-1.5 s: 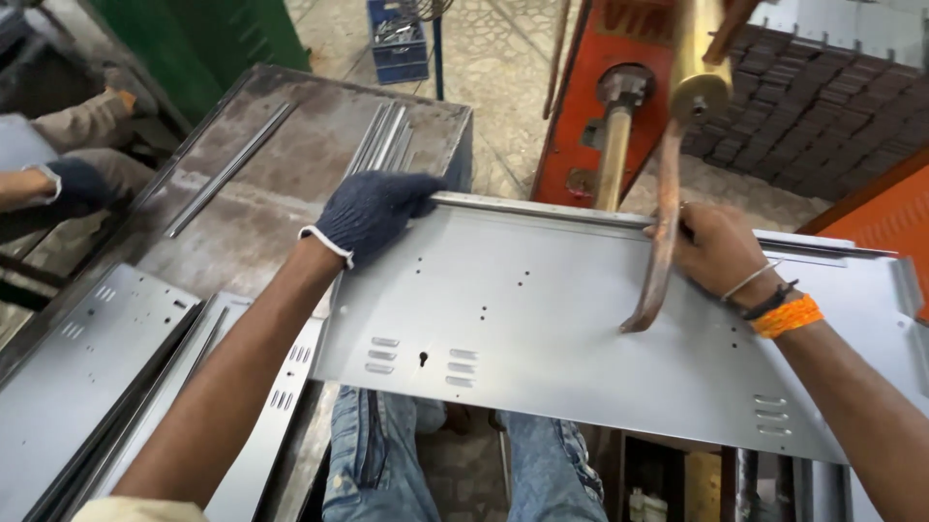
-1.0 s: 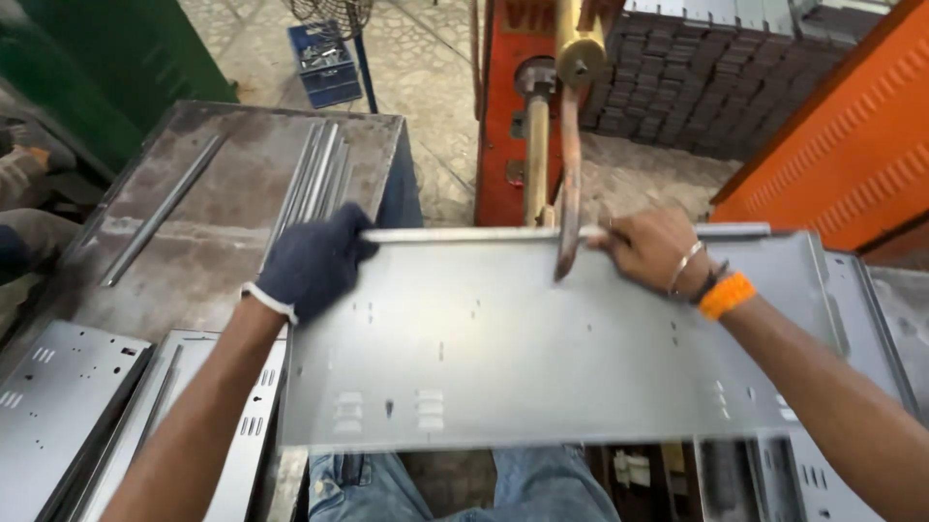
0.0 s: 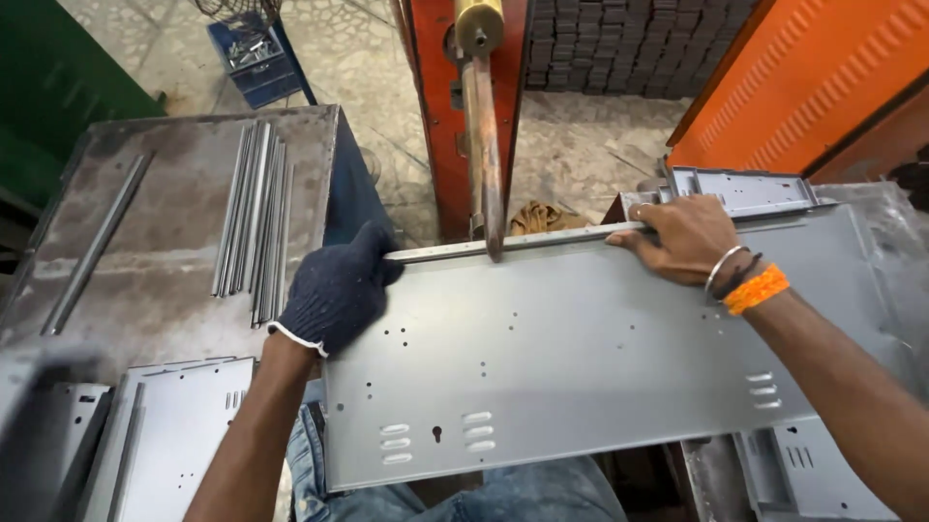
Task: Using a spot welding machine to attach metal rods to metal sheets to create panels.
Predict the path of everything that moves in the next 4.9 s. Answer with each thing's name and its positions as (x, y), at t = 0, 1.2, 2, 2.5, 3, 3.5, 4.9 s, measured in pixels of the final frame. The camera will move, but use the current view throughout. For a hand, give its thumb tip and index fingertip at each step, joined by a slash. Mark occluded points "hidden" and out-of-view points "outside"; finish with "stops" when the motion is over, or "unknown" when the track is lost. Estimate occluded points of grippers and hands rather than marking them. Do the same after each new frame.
grey vented metal sheet: (610, 345) (689, 334) (417, 365) (410, 369) (369, 403) (296, 399) (423, 507)
long square metal bar: (595, 232) (684, 215) (423, 250) (418, 249) (407, 279) (340, 270) (490, 382)
thin metal rod: (595, 239) (670, 226) (423, 261) (418, 258) (414, 287) (345, 276) (453, 398)
left hand: (397, 268)/(387, 251) (452, 231)/(459, 205) (462, 266)/(453, 231) (458, 262)/(444, 261) (411, 285)/(392, 286) (347, 283)/(332, 280) (445, 424)/(434, 388)
right hand: (617, 242)/(642, 228) (678, 226)/(712, 219) (548, 244)/(580, 260) (539, 251)/(555, 248) (568, 261)/(568, 259) (541, 242)/(538, 233) (529, 391)/(539, 360)

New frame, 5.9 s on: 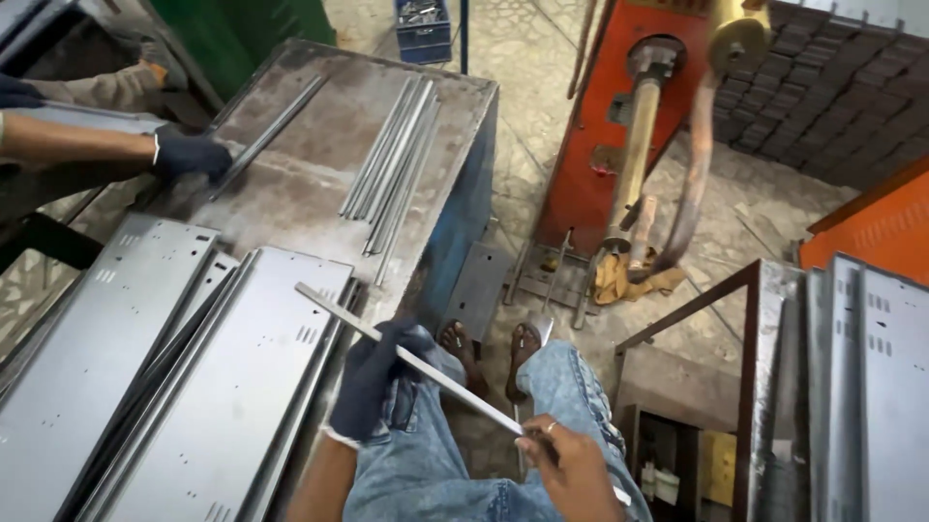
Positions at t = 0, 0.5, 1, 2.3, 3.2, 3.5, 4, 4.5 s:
grey vented metal sheet: (900, 406) (900, 406) (900, 406) (900, 406) outside outside (882, 467) (787, 339)
long square metal bar: (457, 391) (509, 367) (535, 384) (800, 464) (878, 485) outside outside (926, 378)
left hand: (388, 335)/(406, 324) (440, 321)/(458, 322) (473, 329)/(488, 333) (785, 451)/(798, 477) (793, 504)/(784, 490) (835, 450)/(835, 455) (762, 414)/(772, 394) (666, 336)/(669, 314)

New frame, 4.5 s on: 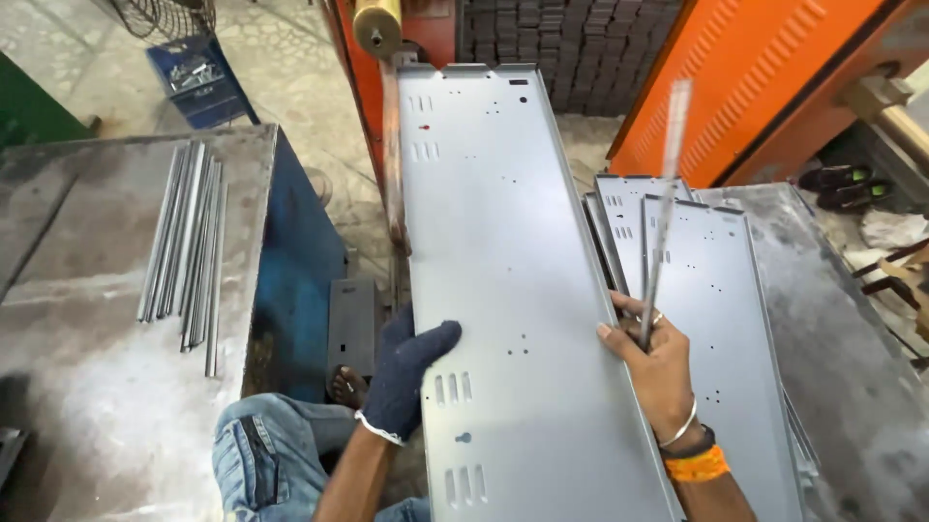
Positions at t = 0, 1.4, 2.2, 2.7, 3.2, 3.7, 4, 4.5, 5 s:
grey vented metal sheet: (515, 297) (388, 265) (373, 277) (428, 269) (421, 261) (420, 281) (418, 296) (375, 296) (386, 286)
long square metal bar: (656, 268) (558, 210) (419, 214) (466, 184) (468, 187) (418, 183) (409, 193) (384, 196) (389, 192)
thin metal rod: (216, 283) (216, 283) (216, 283) (216, 283) (175, 304) (40, 336) (227, 274) (301, 203) (306, 197)
left hand: (450, 326)/(456, 301) (318, 317)/(343, 301) (355, 357)/(361, 337) (275, 350)/(279, 338) (210, 379)/(210, 386) outside (49, 374)/(46, 359) (179, 253)/(158, 231) (171, 255)/(179, 248)
right hand: (597, 327)/(607, 298) (570, 241)/(589, 225) (427, 216)/(433, 192) (472, 190)/(487, 185) (483, 200)/(499, 193) (446, 176)/(454, 170) (438, 181)/(439, 179) (429, 206)/(423, 192) (432, 197)/(433, 176)

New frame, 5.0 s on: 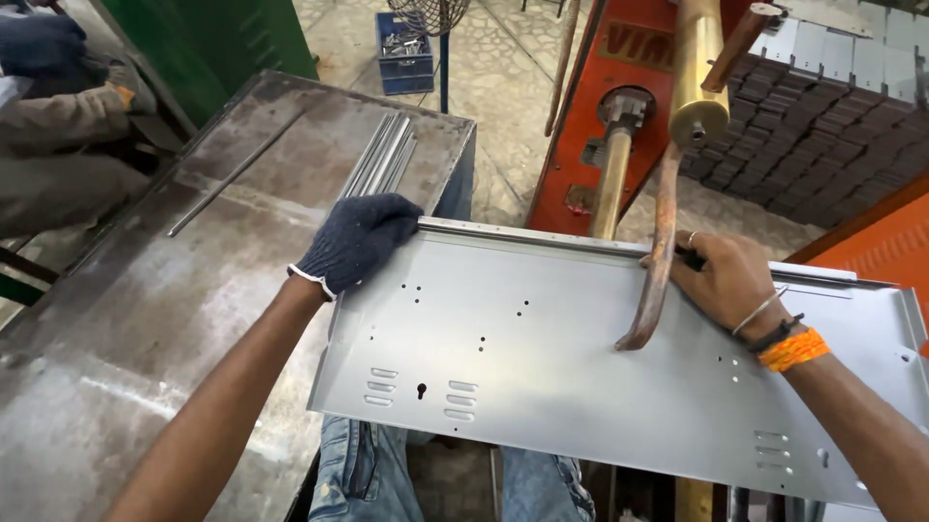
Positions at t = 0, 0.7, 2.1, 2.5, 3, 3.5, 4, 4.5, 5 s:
grey vented metal sheet: (617, 355) (617, 365) (785, 497) (830, 520) (660, 454) (525, 424) (533, 439) (506, 443) (423, 424)
long square metal bar: (631, 248) (644, 256) (810, 356) (850, 374) (684, 328) (556, 309) (571, 317) (564, 315) (493, 303)
thin metal rod: (631, 257) (648, 265) (831, 376) (862, 389) (699, 347) (575, 328) (587, 333) (578, 334) (509, 321)
left hand: (410, 226)/(417, 222) (427, 233)/(441, 220) (580, 318)/(583, 289) (571, 317)/(578, 325) (472, 291)/(467, 274) (552, 332)/(557, 285) (597, 333)/(599, 323) (571, 328)/(555, 325) (489, 318)/(478, 309)
right hand: (661, 266)/(668, 244) (677, 267)/(691, 269) (825, 373)/(846, 361) (867, 384)/(914, 378) (747, 352)/(772, 342) (691, 346)/(728, 375) (693, 346)/(710, 358) (671, 341)/(675, 333) (685, 347)/(686, 341)

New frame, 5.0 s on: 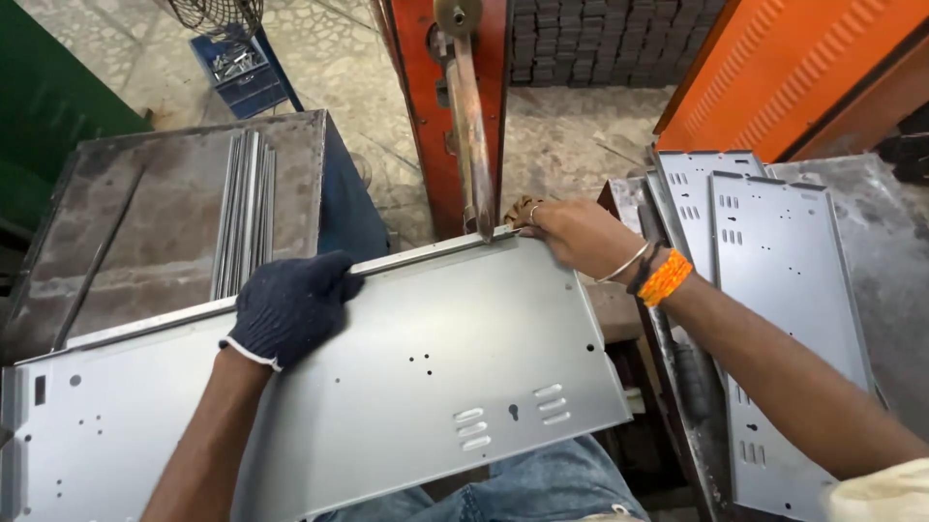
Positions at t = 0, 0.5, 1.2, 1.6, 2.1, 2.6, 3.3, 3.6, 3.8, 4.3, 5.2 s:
grey vented metal sheet: (312, 399) (325, 381) (412, 474) (413, 481) outside (160, 474) stops
grey vented metal sheet: (791, 326) (791, 326) (791, 326) (791, 326) (791, 326) (791, 326) (791, 326) (769, 407) (715, 357) (534, 286) (485, 233)
long square metal bar: (356, 268) (338, 282) (461, 364) (512, 349) (553, 375) (461, 406) (719, 358) (773, 380) (833, 363) (633, 232) (509, 141)
thin metal rod: (360, 276) (345, 288) (460, 370) (453, 369) hidden hidden hidden hidden hidden hidden hidden
left hand: (355, 283)/(345, 279) (344, 291)/(338, 276) (454, 379)/(448, 361) (455, 387)/(436, 367) (144, 492)/(150, 499) (334, 382)/(358, 382) (667, 384)/(670, 391) (699, 421)/(704, 395) (641, 392)/(646, 353) (514, 404)/(495, 364) (427, 321)/(432, 305)
right hand: (540, 233)/(542, 228) (542, 229)/(531, 235) (519, 387)/(506, 344) (571, 344)/(572, 324) (581, 389)/(594, 379) (508, 426)/(525, 420) (710, 371)/(723, 370) (740, 365)/(753, 373) (811, 363)/(815, 377) (633, 258)/(635, 249) (509, 139)/(534, 124)

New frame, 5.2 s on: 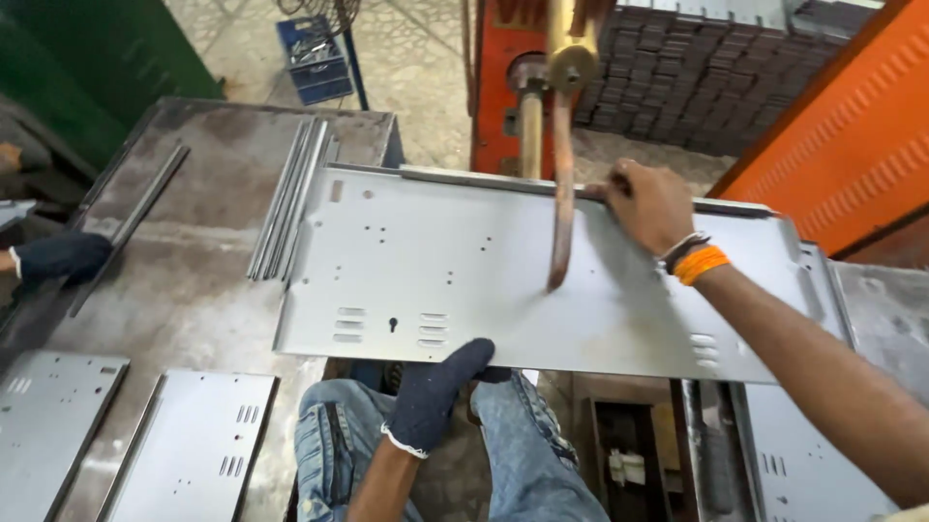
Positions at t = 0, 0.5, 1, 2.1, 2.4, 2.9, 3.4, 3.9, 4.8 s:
grey vented metal sheet: (552, 276) (574, 282) (576, 273) (564, 278) (560, 279) (550, 286) (554, 283) (552, 284) (574, 341)
long square metal bar: (588, 190) (610, 193) (611, 196) (595, 192) (590, 190) (575, 193) (573, 183) (563, 188) (592, 234)
thin metal rod: hidden hidden (291, 205) (302, 255) (224, 231) (512, 224) (574, 192) (564, 198) (592, 242)
left hand: (478, 350)/(482, 334) (360, 304)/(368, 293) (284, 271)/(281, 272) (277, 332)/(290, 332) (92, 378)/(103, 358) (334, 236)/(339, 221) (360, 187)/(365, 178) (354, 178)/(361, 139) (377, 254)/(387, 230)
right hand: (589, 189)/(615, 179) (625, 199)/(632, 203) (628, 207)/(631, 200) (610, 198)/(619, 191) (602, 196)/(609, 190) (584, 194)/(584, 191) (585, 196)/(583, 188) (578, 198)/(585, 185) (626, 235)/(640, 241)

